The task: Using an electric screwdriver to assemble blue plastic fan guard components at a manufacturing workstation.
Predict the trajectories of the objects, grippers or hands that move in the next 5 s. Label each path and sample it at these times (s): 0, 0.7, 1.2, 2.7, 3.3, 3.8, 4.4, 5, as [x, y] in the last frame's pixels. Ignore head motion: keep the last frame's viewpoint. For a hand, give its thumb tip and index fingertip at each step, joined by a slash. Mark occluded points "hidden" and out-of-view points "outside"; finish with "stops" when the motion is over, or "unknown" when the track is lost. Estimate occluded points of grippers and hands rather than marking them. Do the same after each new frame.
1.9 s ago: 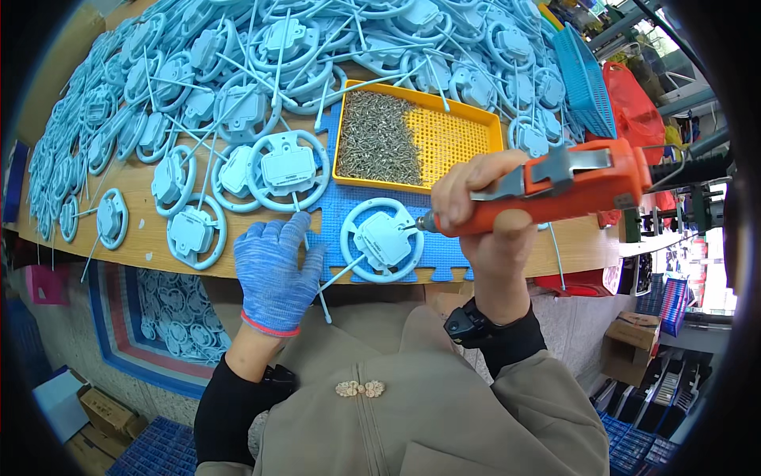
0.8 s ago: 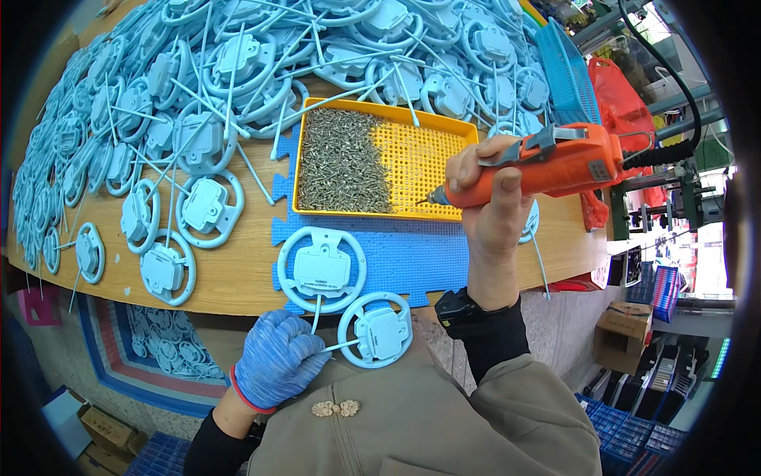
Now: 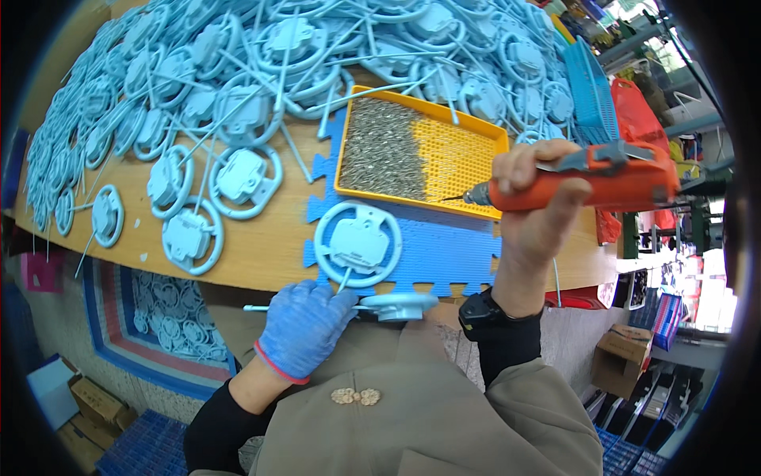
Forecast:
orange electric screwdriver: [577, 181] [477, 182] [495, 158] [572, 183] [531, 216] [500, 208] [567, 177] [563, 178]
light blue plastic wheel with rod: [398, 306] [357, 313] [168, 389] hidden hidden hidden hidden hidden
light blue plastic wheel with rod: [358, 244] [361, 245] [183, 317] hidden hidden hidden hidden hidden
light blue plastic wheel with rod: [106, 215] [106, 215] [106, 215] [377, 249] [366, 246] [363, 248] hidden hidden
light blue plastic wheel with rod: [191, 236] [191, 236] [191, 236] [191, 236] [191, 236] [191, 236] [191, 236] [218, 247]
left hand: [351, 313]/[346, 299] [347, 311]/[344, 298] [182, 370]/[175, 352] [376, 281]/[375, 221] [384, 273]/[367, 201] [385, 269]/[373, 205] [181, 274]/[167, 224] [213, 272]/[187, 210]
right hand: [585, 190]/[533, 148] [396, 236]/[388, 186] [512, 178]/[452, 137] [546, 195]/[527, 168] [521, 267]/[466, 191] [430, 266]/[412, 205] [549, 193]/[525, 156] [532, 192]/[516, 160]

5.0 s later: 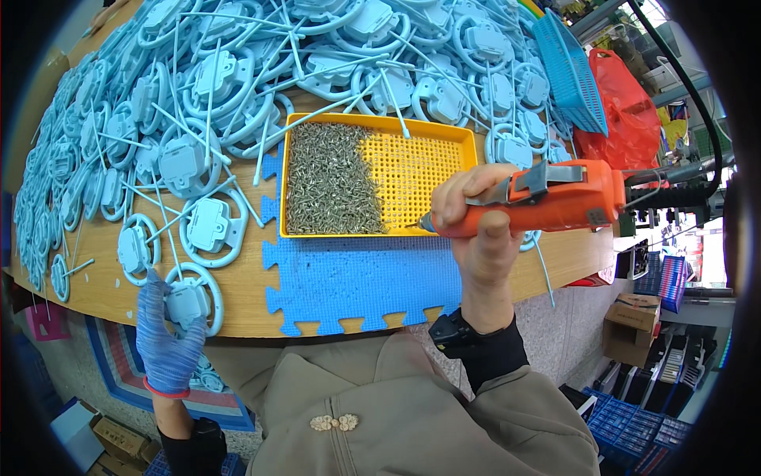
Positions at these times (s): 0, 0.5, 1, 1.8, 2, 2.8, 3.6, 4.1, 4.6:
orange electric screwdriver: [533, 201] [491, 329] [339, 369] [553, 209] [549, 210] [535, 205] [538, 198] [535, 203] [532, 204]
light blue plastic wheel with rod: [190, 300] [300, 283] [293, 282] hidden hidden hidden hidden hidden hidden
light blue plastic wheel with rod: [214, 226] [214, 226] [214, 226] [214, 226] [217, 228] [302, 294] [331, 290] stops
left hand: [191, 323]/[154, 271] [321, 305]/[281, 245] [321, 298]/[288, 244] [178, 328]/[156, 291] [204, 267]/[195, 211] [300, 318]/[306, 253] [345, 313]/[336, 250] stops
right hand: [490, 228]/[474, 180] [524, 413]/[433, 275] [289, 413]/[288, 306] [563, 233]/[515, 182] [538, 242]/[504, 186] [510, 231]/[485, 183] [508, 213]/[489, 178] [505, 223]/[489, 181] [498, 230]/[474, 188]

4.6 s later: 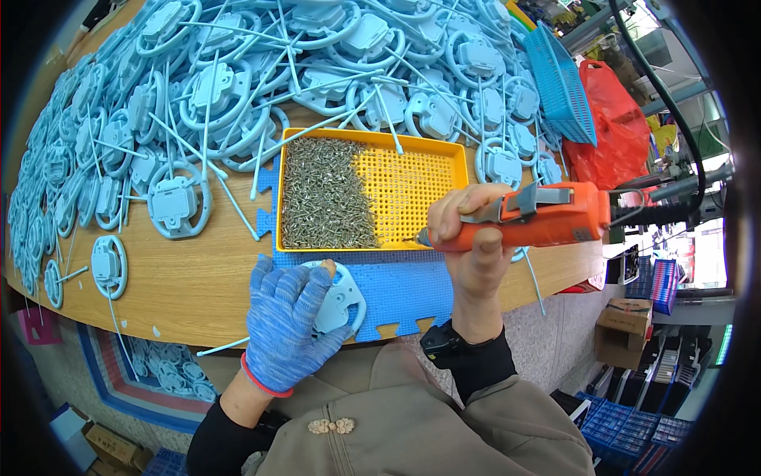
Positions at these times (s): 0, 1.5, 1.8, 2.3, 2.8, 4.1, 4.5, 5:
orange electric screwdriver: [523, 219] [418, 332] [399, 372] [346, 433] [426, 380] [448, 340] [411, 305] [427, 272]
light blue plastic wheel with rod: [108, 265] [108, 265] [108, 265] [108, 265] [111, 258] [329, 313] [298, 318] hidden
light blue plastic wheel with rod: [329, 302] [224, 311] [225, 314] [225, 314] [225, 314] [225, 314] [210, 321] hidden
left hand: [344, 325]/[332, 264] [316, 338]/[288, 294] [299, 334]/[291, 319] [289, 342]/[291, 324] [129, 256]/[89, 239] [355, 327]/[334, 269] [327, 331]/[315, 281] [123, 259]/[84, 216]
right hand: [491, 245]/[467, 203] [492, 382]/[352, 292] [500, 433]/[341, 322] outside/[299, 384] [452, 446]/[365, 326] [367, 375]/[374, 312] [383, 351]/[348, 285] [427, 328]/[379, 243]

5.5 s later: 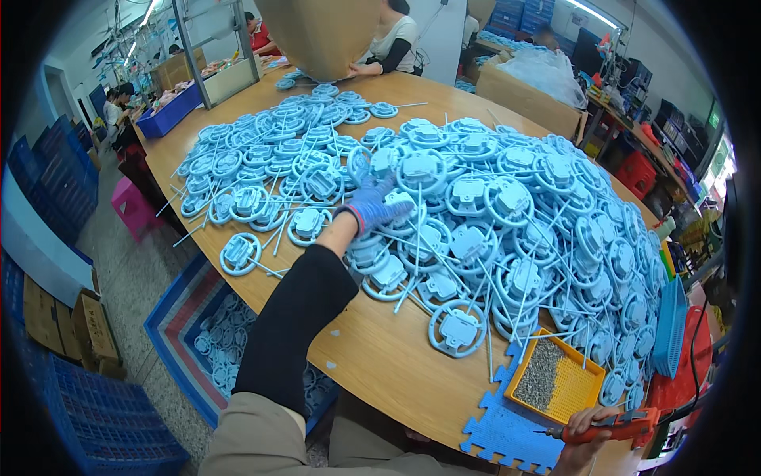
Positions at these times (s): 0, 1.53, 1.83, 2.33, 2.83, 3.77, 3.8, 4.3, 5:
orange electric screwdriver: [612, 427] [628, 430] [634, 406] [637, 396] [633, 392] [604, 431] [604, 431] [598, 425] [613, 431]
light blue plastic wheel with rod: hidden [378, 356] [469, 441] [485, 436] [512, 433] [513, 428] [512, 428] [511, 425] hidden
light blue plastic wheel with rod: hidden hidden hidden hidden hidden [486, 370] [486, 370] [486, 370] [312, 233]
left hand: [409, 207]/[392, 176] [387, 370]/[405, 362] [463, 454]/[487, 433] [459, 457]/[498, 436] [495, 452]/[528, 421] [511, 441]/[530, 401] [511, 441]/[530, 402] [513, 438]/[530, 401] [325, 254]/[313, 221]
right hand: [606, 441]/[598, 412] [626, 437]/[620, 413] [631, 408]/[623, 389] [630, 396]/[626, 381] [627, 393]/[618, 378] [591, 446]/[578, 417] [591, 447]/[578, 417] [578, 441]/[570, 414] [602, 444]/[595, 417]

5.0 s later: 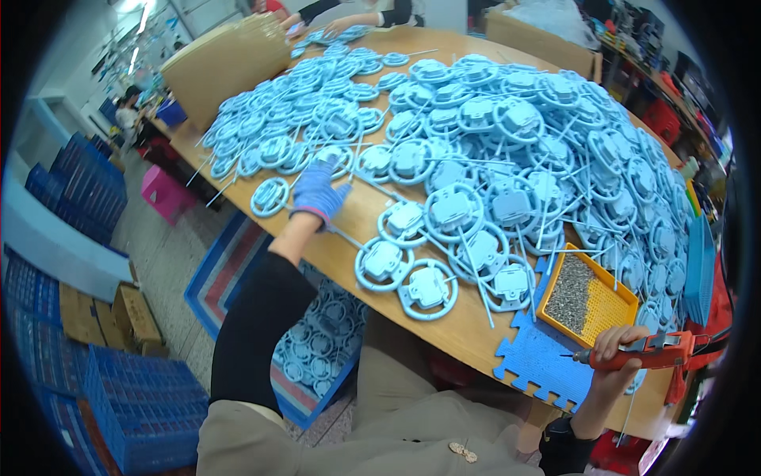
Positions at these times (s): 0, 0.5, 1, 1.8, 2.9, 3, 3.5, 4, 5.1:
orange electric screwdriver: [648, 352] [663, 321] [663, 320] [640, 349] [641, 354] [652, 351] [661, 329] [657, 327] [622, 355]
light blue plastic wheel with rod: [331, 161] [318, 156] [375, 174] [562, 360] [512, 357] [489, 343] hidden hidden hidden
light blue plastic wheel with rod: [384, 262] [384, 262] [384, 262] [384, 262] [384, 262] [384, 262] [384, 262] [372, 262] [502, 349]
left hand: [346, 185]/[333, 156] [313, 152]/[310, 126] [356, 176]/[361, 122] [525, 375]/[561, 324] [491, 375]/[520, 345] [414, 336]/[427, 311] [444, 339]/[472, 318] [365, 277]/[369, 237] [489, 359]/[508, 313]
right hand: [637, 366]/[627, 337] [655, 316]/[650, 306] [653, 313]/[647, 305] [628, 364]/[611, 332] [647, 376]/[627, 339] [661, 366]/[645, 330] [658, 328]/[650, 313] [653, 323]/[642, 310] [629, 380]/[603, 336]

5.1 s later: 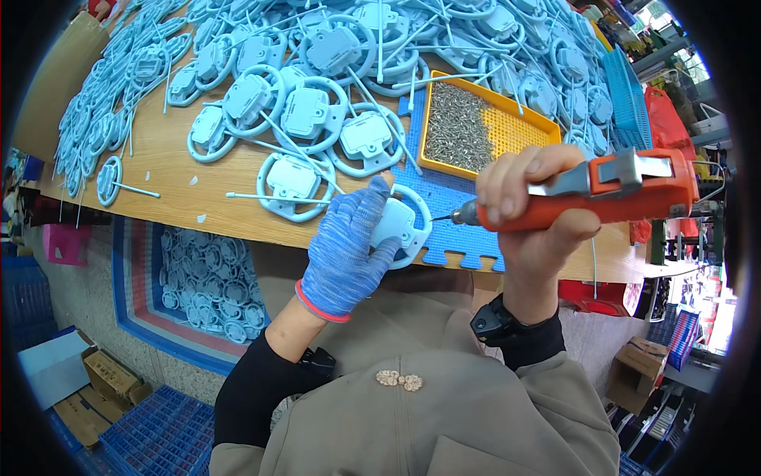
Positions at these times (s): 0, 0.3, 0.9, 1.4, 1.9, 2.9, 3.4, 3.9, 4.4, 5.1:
orange electric screwdriver: [583, 193] [562, 211] [510, 212] [617, 151] [610, 155] [613, 194] [591, 189] [596, 189] [578, 174] [617, 165]
light blue plastic wheel with rod: [252, 100] [252, 100] [252, 100] [252, 100] [246, 112] [446, 216] [447, 218] [448, 216] [442, 219] hidden
left hand: [387, 243]/[380, 177] [405, 250]/[394, 183] [408, 231]/[416, 190] [247, 219]/[230, 162] [256, 106]/[225, 70] [454, 242]/[455, 168] [463, 241]/[458, 174] [464, 241]/[461, 173] [461, 239]/[456, 176] [300, 204]/[289, 133]
right hand: [613, 236]/[533, 167] [535, 272]/[493, 183] [429, 274]/[423, 207] [626, 158]/[589, 126] [600, 152]/[576, 137] [616, 221]/[563, 167] [556, 210]/[527, 171] [576, 214]/[534, 172] [536, 200]/[510, 167] [607, 162]/[583, 144]

